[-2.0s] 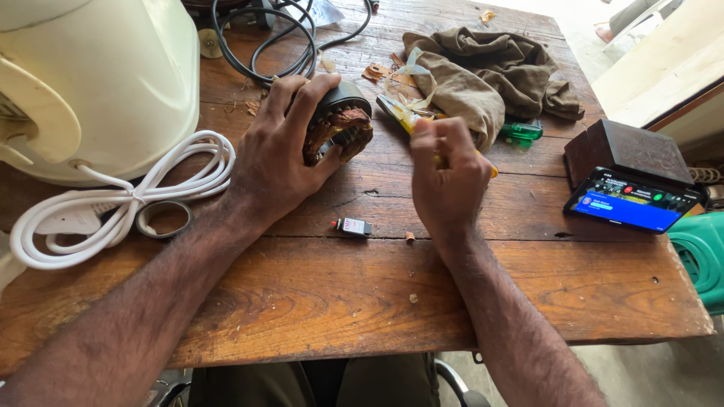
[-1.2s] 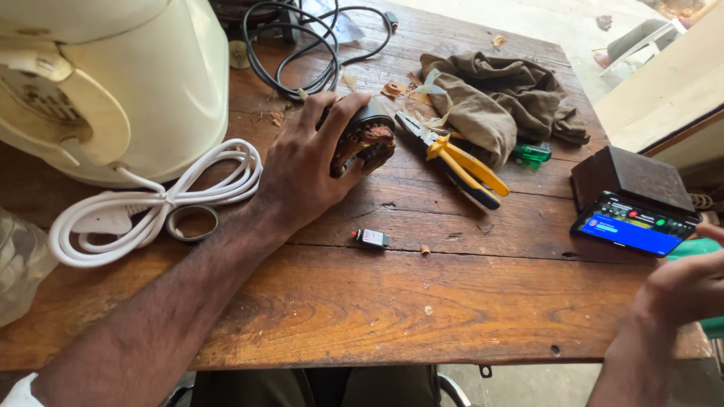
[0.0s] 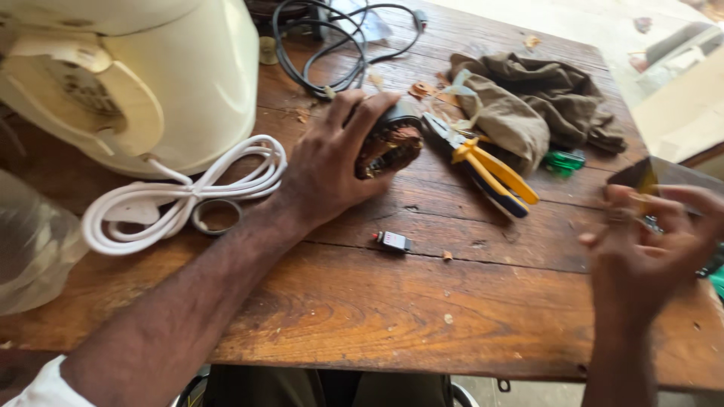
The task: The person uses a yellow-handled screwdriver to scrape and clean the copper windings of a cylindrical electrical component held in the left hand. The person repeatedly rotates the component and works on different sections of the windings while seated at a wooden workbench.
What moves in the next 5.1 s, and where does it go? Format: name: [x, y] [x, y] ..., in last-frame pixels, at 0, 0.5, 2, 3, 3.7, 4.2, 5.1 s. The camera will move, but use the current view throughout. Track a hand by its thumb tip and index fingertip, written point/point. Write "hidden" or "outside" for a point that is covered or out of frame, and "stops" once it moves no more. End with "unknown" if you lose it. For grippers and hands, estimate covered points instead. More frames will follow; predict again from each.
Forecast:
yellow-handled screwdriver: hidden [433, 212] [419, 209] [424, 192] [423, 192] [439, 197] [428, 197]
left hand: [397, 173]/[392, 98] [397, 182]/[392, 100] [405, 176]/[394, 102] [403, 161]/[383, 79] [404, 159]/[383, 74] [408, 177]/[392, 89] [403, 178]/[396, 96]
right hand: [629, 194]/[637, 196] [427, 210]/[431, 197] [407, 207]/[403, 185] [412, 190]/[418, 176] [410, 190]/[419, 175] [425, 189]/[434, 184] [417, 197]/[427, 186]

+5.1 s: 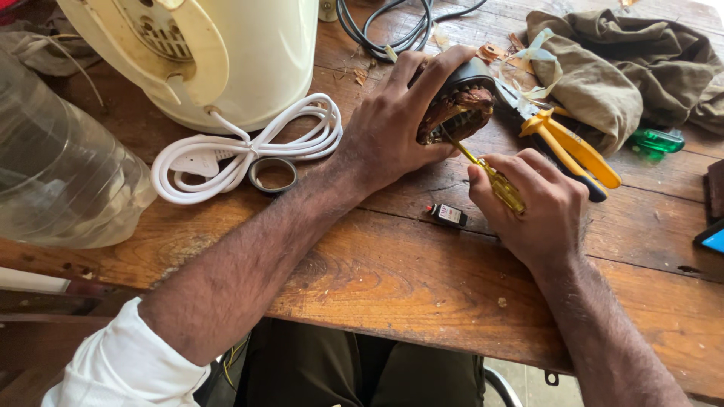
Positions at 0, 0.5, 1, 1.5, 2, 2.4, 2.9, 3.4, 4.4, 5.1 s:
copper-wound motor stator: [459, 102] [459, 103] [458, 105] [458, 105] [455, 100] [449, 89] [445, 84] [446, 87] [456, 98] [454, 90]
yellow-handled screwdriver: [486, 171] [484, 170] [483, 171] [484, 174] [486, 171] [482, 148] [487, 149] [482, 150] [476, 157] [483, 156]
left hand: [459, 149]/[465, 54] [460, 146]/[466, 55] [457, 145]/[464, 54] [460, 146]/[466, 55] [465, 157]/[496, 68] [467, 142]/[468, 41] [463, 137]/[465, 34] [459, 141]/[465, 42] [463, 147]/[482, 62] [466, 143]/[476, 50]
right hand: [474, 170]/[487, 158] [470, 168]/[484, 156] [468, 169]/[479, 154] [467, 169]/[478, 154] [470, 168]/[475, 143] [460, 139]/[468, 138] [468, 137]/[470, 130] [462, 141]/[470, 137] stops

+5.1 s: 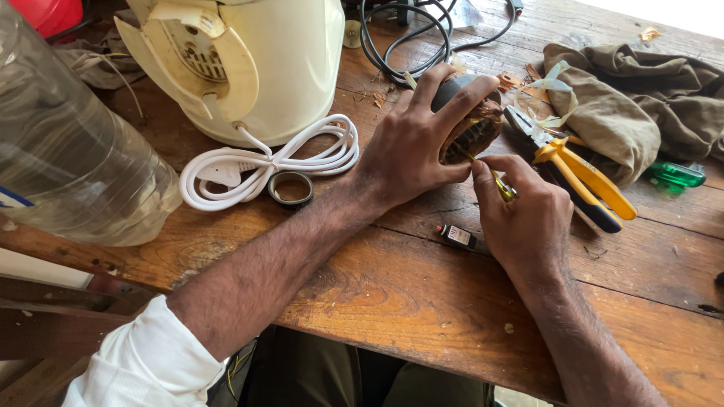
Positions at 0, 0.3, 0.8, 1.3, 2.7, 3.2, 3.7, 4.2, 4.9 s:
yellow-handled screwdriver: [496, 181] [494, 179] [491, 174] [513, 169] [549, 157] [548, 166] [538, 175] [533, 180] [522, 190]
left hand: [479, 167]/[491, 81] [483, 168]/[487, 76] [476, 160]/[471, 66] [470, 159]/[466, 65] [467, 160]/[499, 98] [464, 171]/[496, 99] [471, 172]/[494, 93] stops
right hand: [474, 166]/[483, 161] [476, 164]/[481, 162] [477, 157]/[481, 151] [504, 148]/[510, 148] [544, 136]/[549, 134] [542, 140]/[564, 137] [548, 155]/[553, 166] [519, 147]/[544, 160] [493, 157]/[521, 168]

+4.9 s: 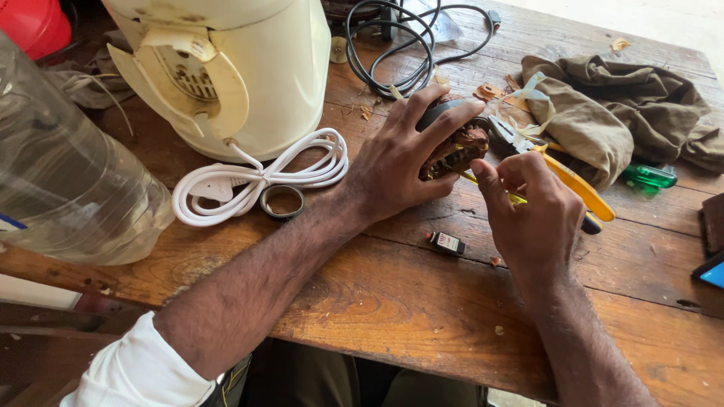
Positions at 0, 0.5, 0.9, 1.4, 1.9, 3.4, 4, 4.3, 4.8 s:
yellow-handled screwdriver: [506, 196] [486, 190] [479, 193] [481, 196] [486, 196] [484, 190] [482, 185] [484, 186] [541, 161]
right hand: [477, 165]/[504, 175] [464, 182]/[484, 171] [459, 184]/[468, 168] [461, 179]/[468, 162] [460, 175]/[465, 162] [463, 178]/[480, 164] [461, 175]/[478, 162] [462, 179]/[476, 160] [521, 149]/[555, 147]

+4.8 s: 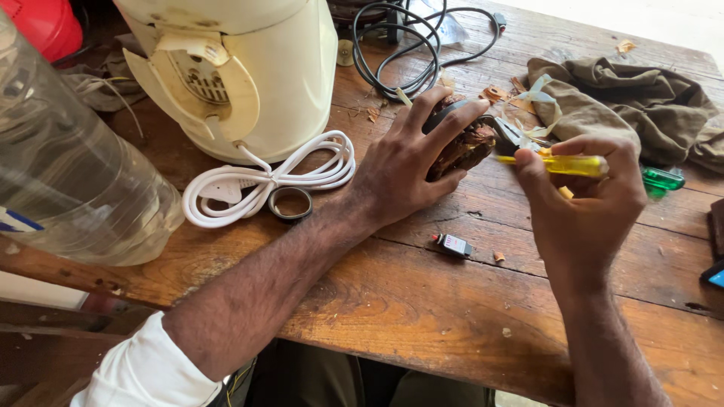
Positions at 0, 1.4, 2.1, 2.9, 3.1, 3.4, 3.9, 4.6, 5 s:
yellow-handled screwdriver: [549, 164] [545, 207] [537, 213] [524, 208] [524, 207] [524, 208] [534, 216] [516, 210] [522, 213]
small black switch with red button: [454, 244] [463, 230] [463, 230] [464, 232] stops
left hand: [463, 176]/[480, 106] [466, 237]/[476, 213] [469, 240]/[463, 220] [471, 238]/[460, 220] [472, 241]/[461, 219] [475, 253]/[450, 232] [468, 268]/[479, 215] [476, 271]/[469, 223] [478, 270]/[462, 223]
right hand: [529, 151]/[563, 150] [581, 169]/[574, 189] [565, 172]/[563, 192] [545, 163]/[542, 183] [544, 166]/[542, 183] [543, 163]/[543, 180] [565, 178]/[559, 192] [533, 166]/[535, 188] [538, 165]/[542, 190]

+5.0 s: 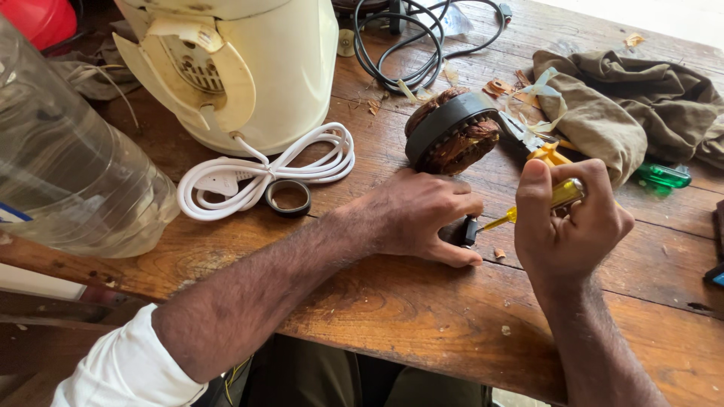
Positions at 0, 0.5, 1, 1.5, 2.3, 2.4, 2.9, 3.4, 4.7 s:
yellow-handled screwdriver: [524, 209] [543, 206] [544, 206] [543, 206] [545, 195] [549, 189] [541, 188] [536, 189] outside
left hand: [478, 266]/[462, 219] [480, 260]/[458, 219] [483, 256]/[477, 206] [482, 256]/[466, 210] [475, 260]/[479, 202] [472, 266]/[475, 201] [467, 167]/[463, 80] [462, 153]/[461, 88] [467, 156]/[463, 88]
right hand: [542, 161]/[545, 186] [563, 159]/[563, 186] [563, 157]/[566, 186] [564, 156]/[565, 182] [573, 155]/[580, 173] [574, 153]/[583, 172] [563, 148]/[571, 166] [554, 146]/[563, 167] outside

